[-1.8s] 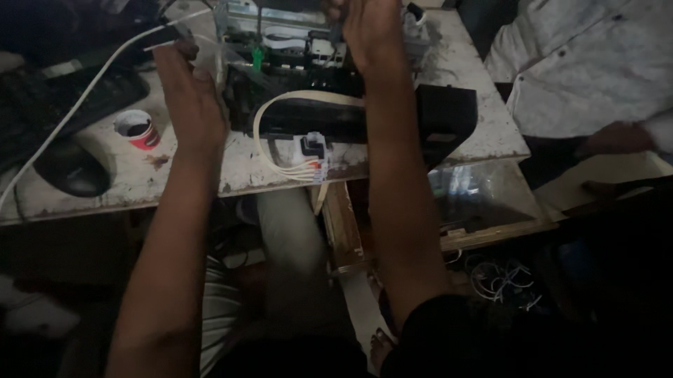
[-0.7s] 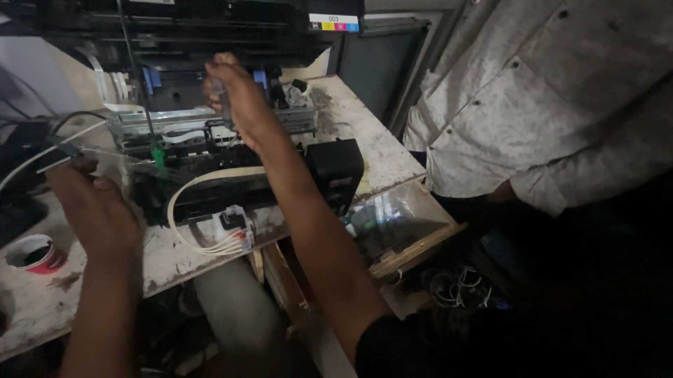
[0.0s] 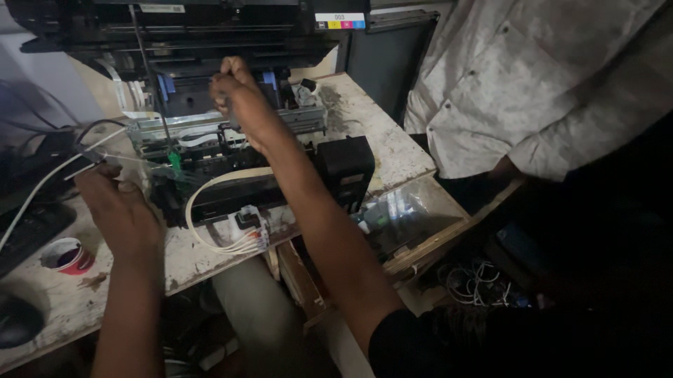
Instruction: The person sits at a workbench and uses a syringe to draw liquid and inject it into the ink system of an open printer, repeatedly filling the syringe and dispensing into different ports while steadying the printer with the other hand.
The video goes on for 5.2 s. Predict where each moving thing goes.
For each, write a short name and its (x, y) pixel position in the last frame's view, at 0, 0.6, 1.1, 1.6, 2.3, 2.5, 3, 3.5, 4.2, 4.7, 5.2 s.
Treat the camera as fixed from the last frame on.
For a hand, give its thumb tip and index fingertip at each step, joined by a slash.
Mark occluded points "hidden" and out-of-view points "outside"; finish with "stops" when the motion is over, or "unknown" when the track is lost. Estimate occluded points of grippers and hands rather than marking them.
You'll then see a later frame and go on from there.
clear plastic syringe: (229, 103) (223, 94) (198, 111) (203, 121) (196, 159) (195, 159) (212, 155) (215, 167) (220, 163) (213, 164) (208, 176)
left hand: (125, 181)/(111, 164) (127, 181)/(120, 172) (123, 188)/(113, 172) (119, 184)/(113, 176) (121, 187)/(115, 178) (120, 189)/(113, 178) (118, 185)/(106, 171) (121, 181)/(106, 166) (163, 203)/(127, 193) (199, 197)/(177, 182) (211, 191)/(191, 187)
right hand: (217, 81)/(223, 75) (212, 77)/(219, 72) (203, 131)/(206, 113) (232, 138)/(232, 124) (239, 137)/(236, 132) (237, 141)/(238, 138) (243, 139)/(243, 136) (245, 142)/(243, 137) (236, 133)/(248, 131) (227, 128)/(238, 134) (232, 134)/(232, 129)

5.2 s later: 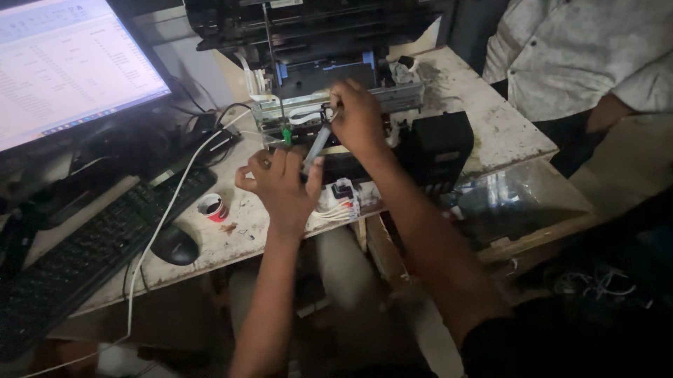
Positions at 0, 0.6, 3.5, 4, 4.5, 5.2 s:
clear plastic syringe: (317, 146) (321, 143) hidden hidden (323, 102) (311, 108)

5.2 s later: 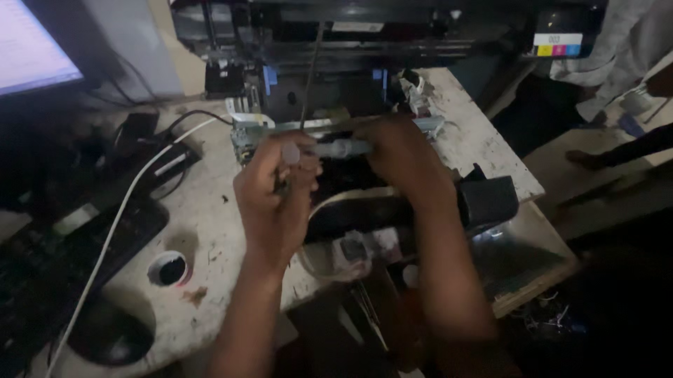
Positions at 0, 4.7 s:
left hand: (307, 154)/(312, 144) (288, 150)/(286, 165)

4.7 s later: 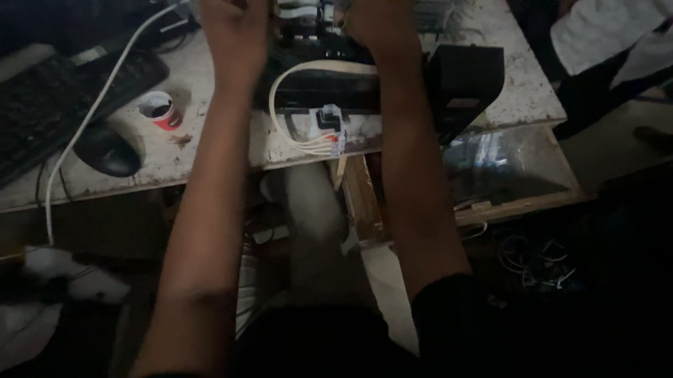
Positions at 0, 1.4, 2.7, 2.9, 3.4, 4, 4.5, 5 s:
left hand: outside/(264, 10) outside outside outside outside outside outside outside

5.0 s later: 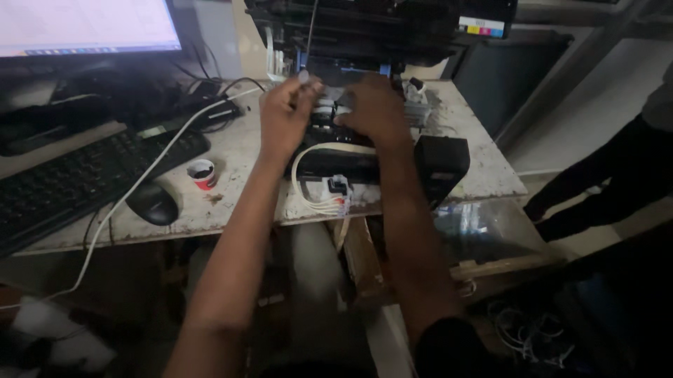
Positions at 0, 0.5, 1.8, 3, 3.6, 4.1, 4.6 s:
clear plastic syringe: (327, 91) (373, 71) (368, 81) (372, 89) stops
left hand: (316, 88)/(317, 86) (280, 125)/(279, 123) (270, 147)/(260, 132) stops
right hand: (341, 122)/(350, 102) (387, 39)/(364, 78) (394, 48)/(377, 58) (395, 58)/(390, 67) (432, 57)/(389, 63) (392, 62)/(390, 61) (395, 63)/(391, 62)

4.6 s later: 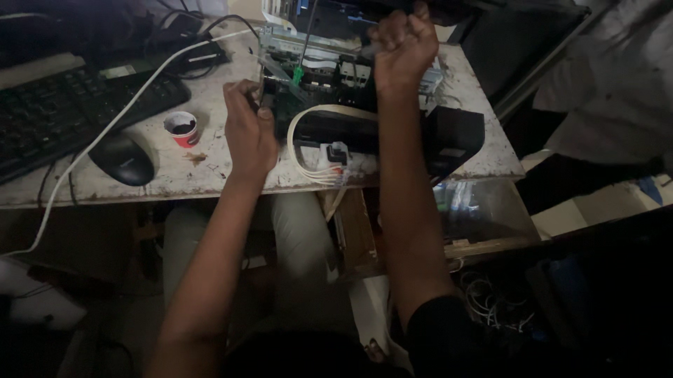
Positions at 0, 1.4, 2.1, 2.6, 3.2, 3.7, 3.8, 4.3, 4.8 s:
clear plastic syringe: (385, 40) (401, 49) (401, 48) (403, 46) (415, 25) (379, 14) (372, 13) (392, 5) outside
left hand: (265, 102)/(255, 84) (360, 75)/(351, 68) (353, 63)/(352, 61) (351, 67)/(350, 62) (365, 66)/(357, 63) (360, 71)/(366, 69) (360, 75)/(361, 73) (360, 73)/(355, 73) (358, 80)/(361, 74)
right hand: (415, 15)/(411, 14) (396, 63)/(399, 40) (396, 59)/(398, 36) (401, 54)/(406, 30) (409, 34)/(417, 13) outside outside outside outside

